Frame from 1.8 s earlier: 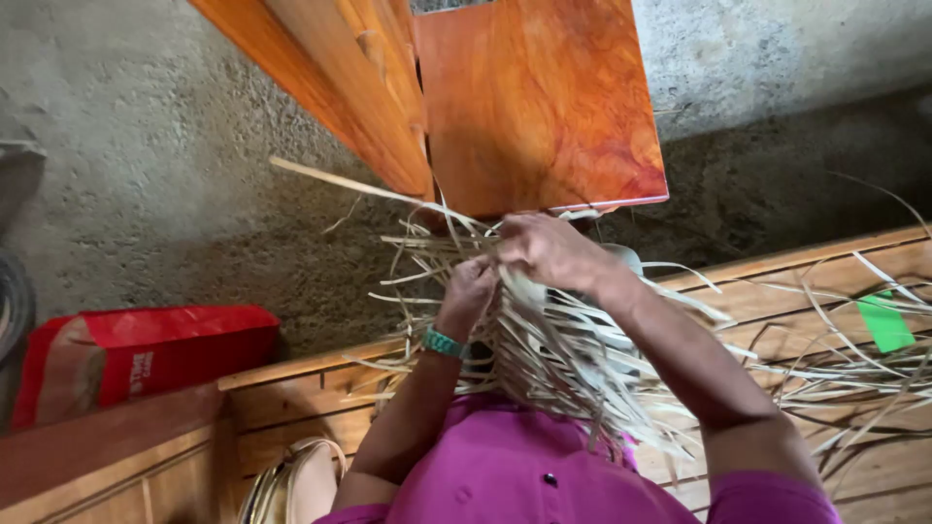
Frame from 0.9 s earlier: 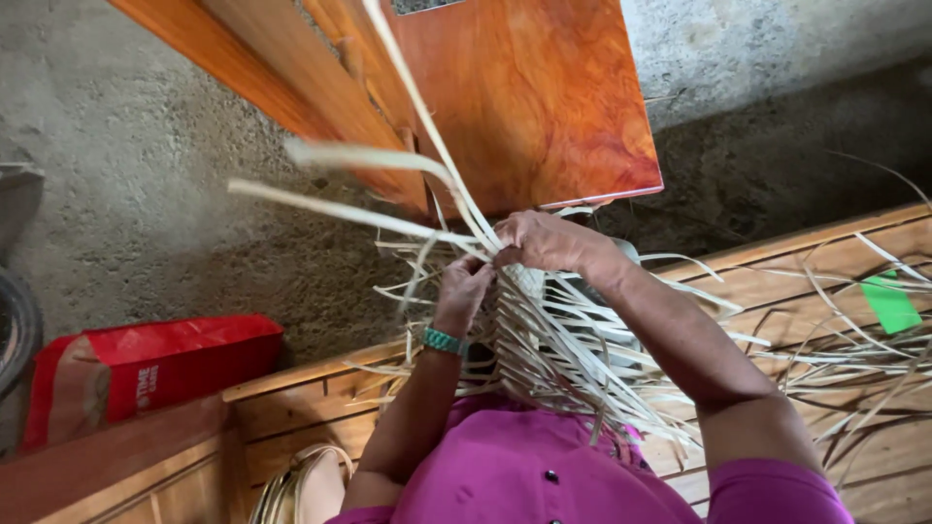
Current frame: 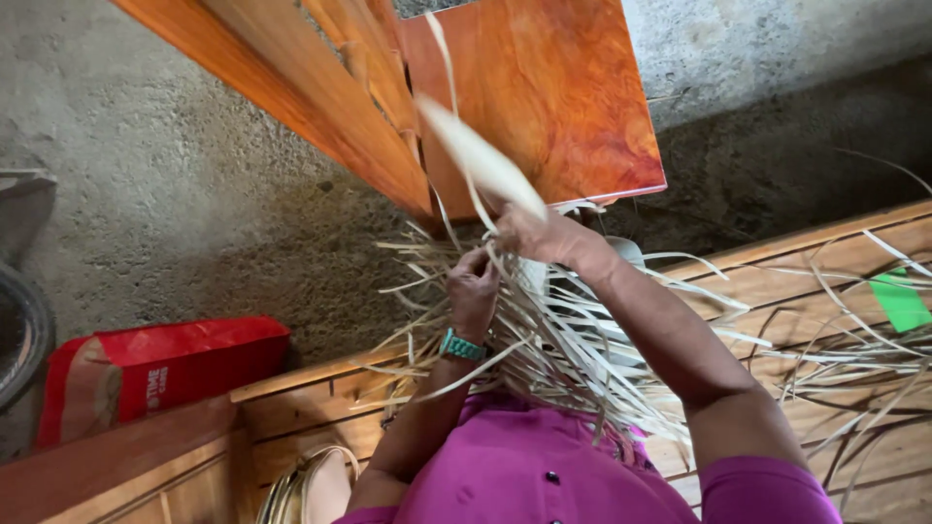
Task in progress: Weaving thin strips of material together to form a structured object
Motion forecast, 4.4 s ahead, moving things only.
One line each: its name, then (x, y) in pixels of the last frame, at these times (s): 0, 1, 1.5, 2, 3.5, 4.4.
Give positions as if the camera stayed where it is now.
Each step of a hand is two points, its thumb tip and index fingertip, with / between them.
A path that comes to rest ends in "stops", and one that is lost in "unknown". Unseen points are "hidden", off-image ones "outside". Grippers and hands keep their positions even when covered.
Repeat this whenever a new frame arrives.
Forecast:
partly woven palm strip piece: (530, 303) (533, 308) (519, 299) (523, 299) (597, 294) (601, 281)
left hand: (494, 254)/(495, 248) (507, 244)/(507, 240) (494, 212)/(485, 213) (519, 243)/(503, 267) (590, 302)/(591, 296) (627, 296)/(619, 309)
right hand: (501, 234)/(501, 236) (507, 243)/(520, 237) (532, 289)/(535, 282) (533, 301)/(542, 297) (851, 471)/(829, 458) (624, 309)/(612, 304)

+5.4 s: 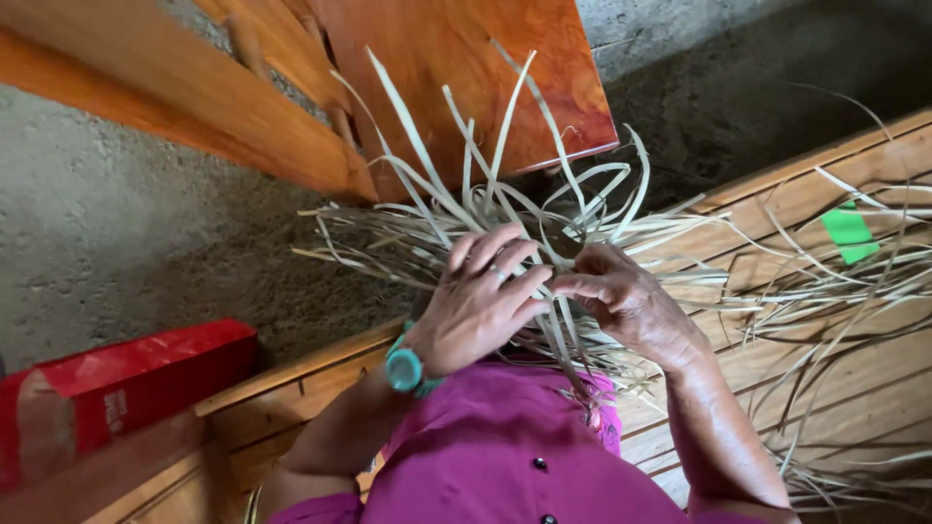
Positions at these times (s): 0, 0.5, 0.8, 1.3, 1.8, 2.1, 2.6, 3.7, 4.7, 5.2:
left hand: (559, 302)/(553, 272) (547, 287)/(553, 280) (538, 306)/(529, 306) (532, 303)/(530, 297) (557, 299)/(557, 297) (554, 282)/(552, 282) (543, 276)/(543, 279) (550, 274)/(559, 269) stops
right hand: (572, 292)/(543, 288) (562, 295)/(548, 286) (561, 293)/(541, 283) (565, 298)/(555, 283) (576, 306)/(560, 293) (588, 278)/(567, 279) (548, 277)/(557, 267) (548, 295)/(549, 301) (562, 255)/(562, 253) (564, 287)/(549, 282)

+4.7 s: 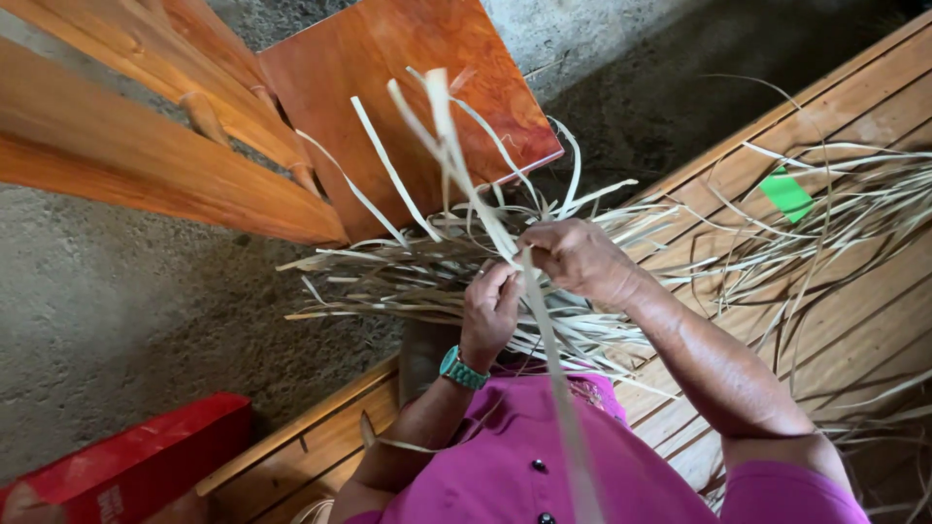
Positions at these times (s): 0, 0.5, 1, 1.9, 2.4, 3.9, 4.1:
partly woven palm strip piece: (507, 271) (509, 274) (514, 275) (521, 279) (523, 263) (528, 264) (515, 267)
left hand: (519, 274)/(521, 274) (521, 272)/(523, 273) (527, 278)/(529, 276) (534, 272)/(536, 274) (517, 284)/(519, 275) (513, 265)/(511, 249) (507, 263)/(500, 252)
right hand: (528, 257)/(528, 256) (533, 283)/(519, 281) (514, 254)/(529, 259) (531, 256)/(527, 261) (520, 319)/(506, 299) (463, 391)/(445, 386) (486, 339)/(484, 344)

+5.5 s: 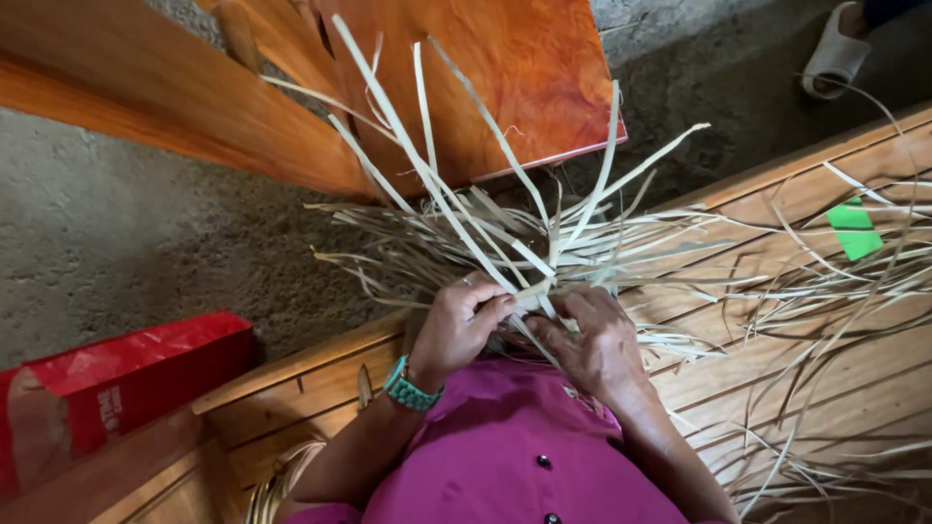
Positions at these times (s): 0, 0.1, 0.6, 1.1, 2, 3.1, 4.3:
partly woven palm strip piece: (527, 274) (527, 274) (536, 280) (532, 279) (531, 283) (539, 287) (539, 289)
left hand: (514, 301)/(515, 297) (515, 303)/(517, 299) (537, 306)/(538, 304) (537, 294)/(541, 284) (544, 301)/(546, 297) stops
right hand: (530, 320)/(549, 309) (532, 321)/(550, 307) (563, 342)/(567, 340) (788, 302)/(732, 265) (553, 280)/(559, 287) (553, 312)/(544, 314) (552, 278)/(553, 283)

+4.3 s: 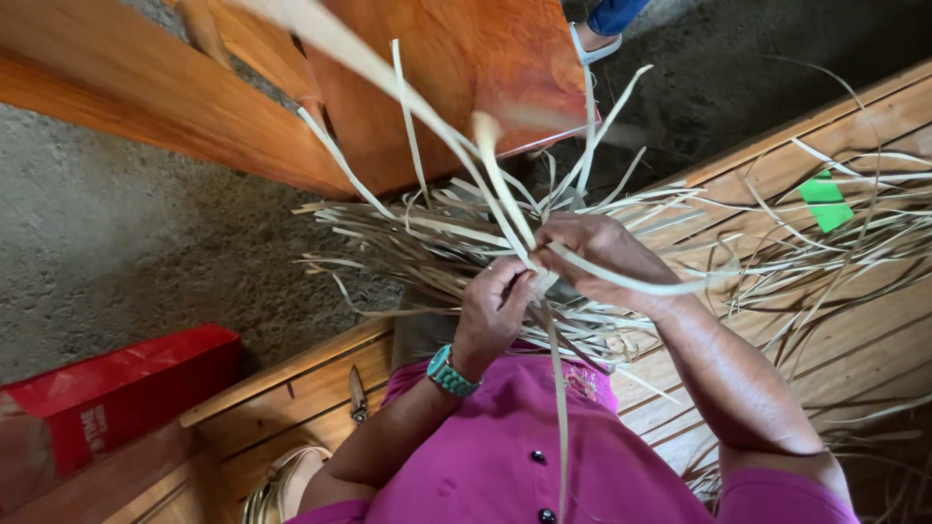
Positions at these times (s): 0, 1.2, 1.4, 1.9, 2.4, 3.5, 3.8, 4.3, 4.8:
left hand: (533, 273)/(537, 278) (533, 287)/(534, 277) (530, 284)/(527, 285) (536, 279)/(530, 283) (538, 280)/(532, 285) (505, 333)/(502, 338) (517, 286)/(508, 265) (513, 298)/(515, 296) (521, 286)/(524, 285)
right hand: (537, 256)/(537, 261) (527, 263)/(528, 264) (544, 246)/(534, 252) (544, 283)/(541, 282) (539, 297)/(526, 268) (546, 260)/(530, 254) (541, 268)/(524, 268) (547, 304)/(517, 280) (542, 300)/(529, 261)

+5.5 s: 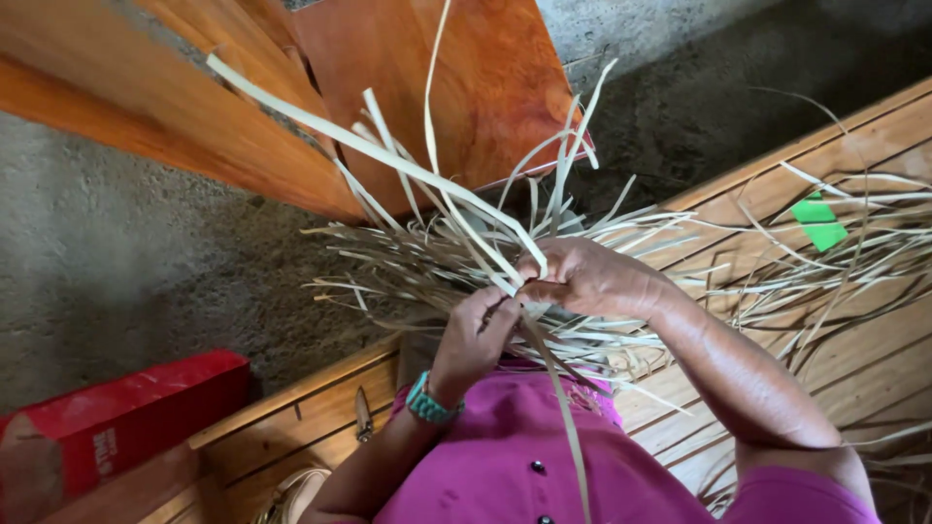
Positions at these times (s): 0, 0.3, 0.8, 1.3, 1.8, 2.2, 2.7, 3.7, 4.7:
left hand: (527, 298)/(527, 296) (528, 305)/(522, 316) (523, 300)/(513, 290) (514, 296)/(515, 298) (536, 301)/(533, 308) (517, 288)/(523, 304) (538, 291)/(536, 298) (522, 293)/(519, 285) (527, 291)/(525, 280)
right hand: (523, 298)/(511, 292) (520, 310)/(507, 309) (509, 291)/(511, 288) (511, 280)/(533, 277) (507, 281)/(513, 280) (538, 306)/(526, 299) (561, 332)/(539, 321) (536, 293)/(543, 283) (529, 294)/(530, 264)

